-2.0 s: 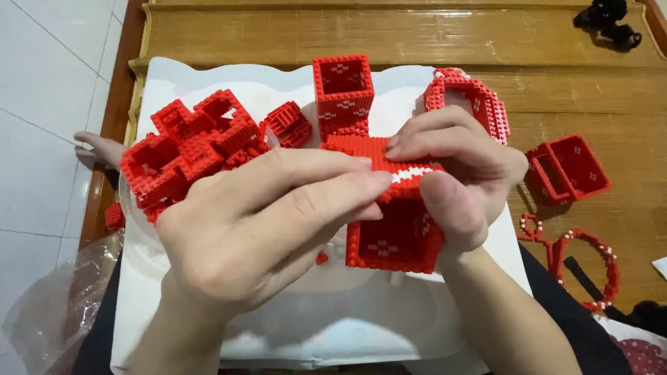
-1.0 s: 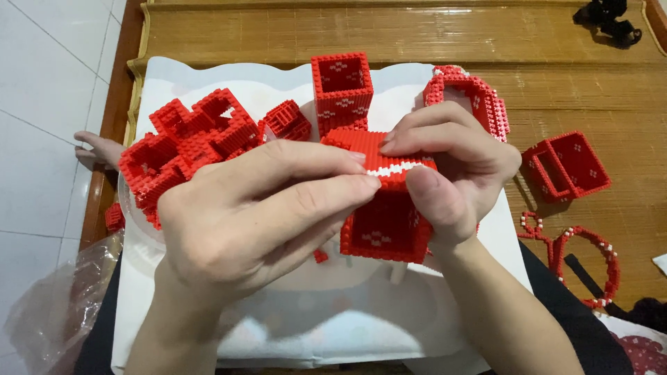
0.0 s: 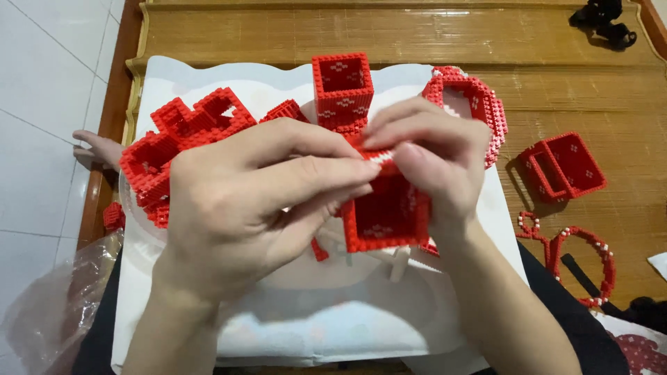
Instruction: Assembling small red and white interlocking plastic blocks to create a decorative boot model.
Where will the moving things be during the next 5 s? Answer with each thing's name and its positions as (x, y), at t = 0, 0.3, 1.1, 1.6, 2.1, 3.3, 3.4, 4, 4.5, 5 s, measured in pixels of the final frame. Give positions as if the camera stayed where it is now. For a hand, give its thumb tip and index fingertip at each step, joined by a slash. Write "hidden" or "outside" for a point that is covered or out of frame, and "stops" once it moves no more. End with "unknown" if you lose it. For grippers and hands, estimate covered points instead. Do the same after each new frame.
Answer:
red and white block boot: (384, 198) (357, 228) (384, 241) (439, 188) (364, 215) (365, 222) (364, 222) (364, 219) (357, 215) (357, 215)
small white hammer: (386, 259) (386, 259) (386, 259) (386, 259) (304, 246) (291, 229) (295, 251) (294, 253) (27, 272) (87, 269)
left hand: (349, 190)/(369, 170) (367, 210)/(362, 167) (370, 272)/(413, 186) (405, 304)/(352, 91) (281, 249)/(297, 231) (285, 244)/(285, 232) (286, 275)/(280, 262) (287, 297)/(301, 274) (85, 266)/(93, 261) (112, 266)/(134, 272)
right hand: (403, 162)/(374, 149) (377, 199)/(320, 161) (406, 221)/(352, 167) (471, 258)/(437, 147) (381, 247)/(369, 181) (380, 255)/(368, 192) (377, 254)/(367, 192) (387, 244)/(384, 196) (577, 213)/(578, 185) (532, 257)/(540, 225)

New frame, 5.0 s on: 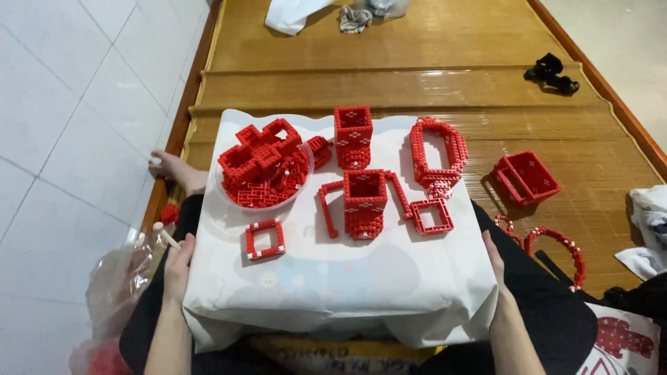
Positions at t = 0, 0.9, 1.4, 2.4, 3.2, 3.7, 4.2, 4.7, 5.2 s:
red and white block boot: (365, 204) (361, 205) (362, 204) (345, 205) (351, 185) (351, 185) (351, 185) (350, 194) (355, 189)
small white hammer: (169, 239) (298, 205) (323, 165) (296, 183) (190, 126) (195, 139) (145, 114) (282, 110) (333, 151)
left hand: (185, 238)/(196, 247) (281, 217)/(289, 204) (309, 180)/(316, 177) (295, 206)/(299, 214) (210, 137)/(207, 142) (233, 163)/(217, 155) (147, 111)/(165, 115) (271, 119)/(277, 101) (311, 161)/(333, 156)
right hand: (488, 224)/(494, 205) (353, 216)/(358, 170) (362, 204)/(340, 171) (347, 206)/(334, 174) outside/(654, 32) unknown

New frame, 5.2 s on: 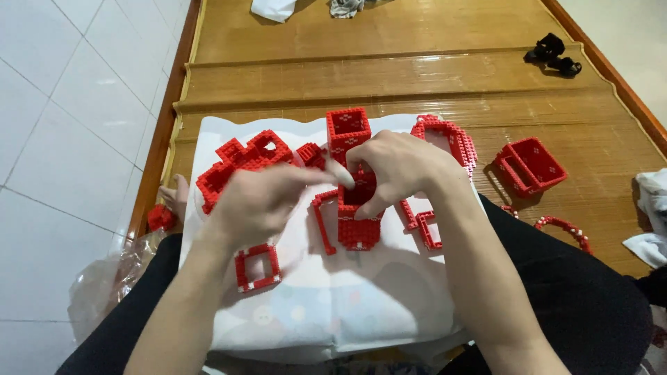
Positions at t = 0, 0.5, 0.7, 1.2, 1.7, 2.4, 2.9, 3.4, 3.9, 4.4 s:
red and white block boot: (359, 214) (358, 212) (355, 211) (358, 204) (358, 204) (358, 204) (358, 204) (360, 203) (354, 200) (365, 202)
small white hammer: (329, 174) (308, 179) (316, 190) (246, 154) (236, 163) stops
red square block frame with white corners: (257, 268) (257, 268) (257, 268) (257, 268) (297, 232) (352, 182) (358, 176) (360, 178) (352, 175) (356, 162)
left hand: (304, 184)/(330, 178) (270, 205)/(306, 182) (290, 199)/(321, 188) (226, 161)/(230, 158) (261, 257)/(262, 243) (342, 207)/(353, 154) (328, 202)/(357, 157) (334, 204)/(349, 165) (328, 202)/(345, 155) (335, 192)/(345, 149)
right hand: (362, 221)/(360, 184) (363, 225)/(361, 188) (362, 222)/(357, 185) (416, 136)/(413, 111) (444, 161)/(442, 113) (410, 219)/(367, 145) (389, 222)/(357, 152) (392, 211)/(367, 156) (380, 203)/(358, 152) (391, 196)/(372, 165)

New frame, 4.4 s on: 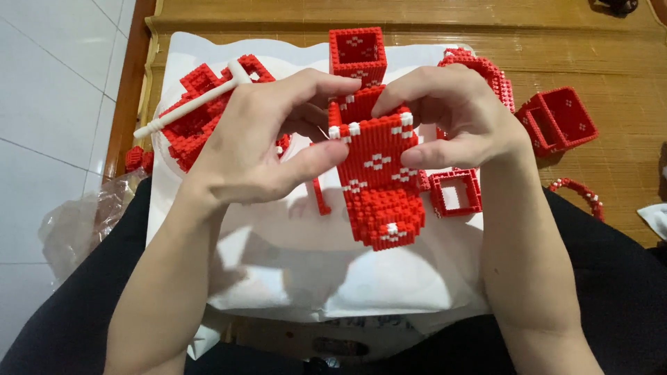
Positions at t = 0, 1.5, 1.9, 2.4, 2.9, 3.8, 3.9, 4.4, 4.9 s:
red and white block boot: (377, 175) (387, 174) (381, 172) (383, 164) (379, 167) (391, 162) (406, 159) (388, 146) (401, 172)
red square block frame with white corners: (370, 112) (378, 90) (366, 92) (366, 85) (354, 92) (375, 74) (389, 64) (375, 56) (395, 102)
left hand: (335, 154)/(353, 91) (281, 212)/(337, 115) (327, 163)/(314, 122) (327, 138)/(330, 119) (320, 146)/(330, 127) (370, 265)/(356, 86) (387, 254)/(343, 74) (391, 184)/(361, 73) (402, 221)/(361, 75)
right hand: (409, 161)/(388, 117) (406, 154)/(391, 79) (389, 166)/(391, 76) (386, 149)/(398, 84) (386, 149)/(401, 73) (422, 135)/(408, 67) (442, 119)/(429, 51) (423, 99)/(397, 46) (450, 77)/(414, 89)

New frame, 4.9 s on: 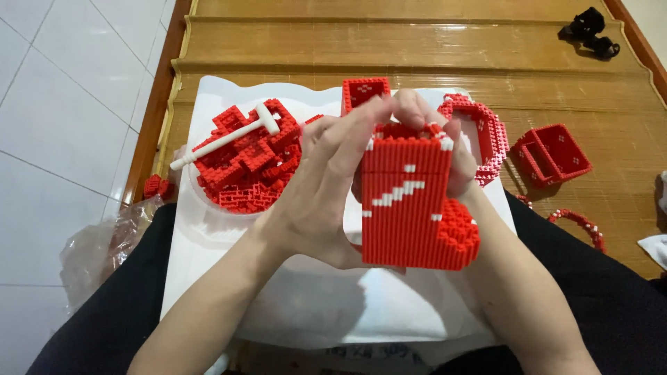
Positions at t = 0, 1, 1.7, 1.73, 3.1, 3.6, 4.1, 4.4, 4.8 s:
red and white block boot: (412, 200) (544, 213) (508, 217) (510, 220) (390, 189) (391, 191) (380, 205) (369, 197) (372, 195)
red square block frame with white corners: (409, 146) (567, 154) (533, 165) (538, 169) (389, 127) (392, 128) (383, 142) (362, 125) (366, 124)
left hand: (410, 243)/(378, 120) (437, 248)/(449, 249) (465, 298)/(483, 305) (467, 298)/(483, 306) (393, 202)/(372, 111) (383, 201)/(362, 115) (382, 209)/(360, 131) (358, 214)/(331, 116) (367, 214)/(334, 113)
right hand: (450, 122)/(419, 129) (578, 101)/(548, 144) (573, 150)/(516, 151) (572, 151)/(524, 156) (430, 112)/(376, 104) (435, 110)/(373, 104) (419, 135)/(378, 121) (493, 119)/(382, 77) (374, 227)/(374, 108)

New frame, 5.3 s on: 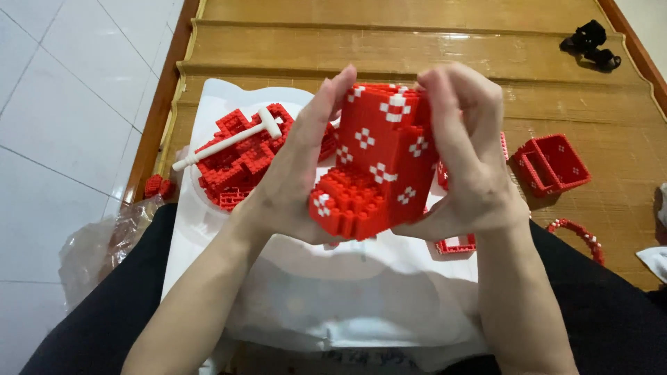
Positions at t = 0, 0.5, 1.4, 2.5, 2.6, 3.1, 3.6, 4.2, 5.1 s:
red and white block boot: (375, 165) (361, 171) (381, 154) (392, 170) (392, 170) (390, 170) (388, 156) (384, 169) (387, 192)
red square block frame with white corners: (386, 101) (361, 107) (366, 118) (346, 166) (346, 166) (344, 166) (342, 154) (336, 162) (348, 163)
left hand: (369, 225)/(335, 89) (364, 187)/(307, 100) (351, 234)/(339, 114) (332, 194)/(349, 136) (332, 197)/(349, 137) (331, 197)/(347, 138) (350, 183)/(344, 124) (339, 199)/(342, 132) (357, 257)/(372, 179)
right hand: (374, 196)/(422, 75) (381, 217)/(404, 83) (402, 160)/(402, 82) (386, 197)/(374, 133) (387, 196)/(373, 133) (385, 198)/(371, 135) (379, 191)/(370, 119) (368, 199)/(363, 135) (385, 201)/(381, 144)

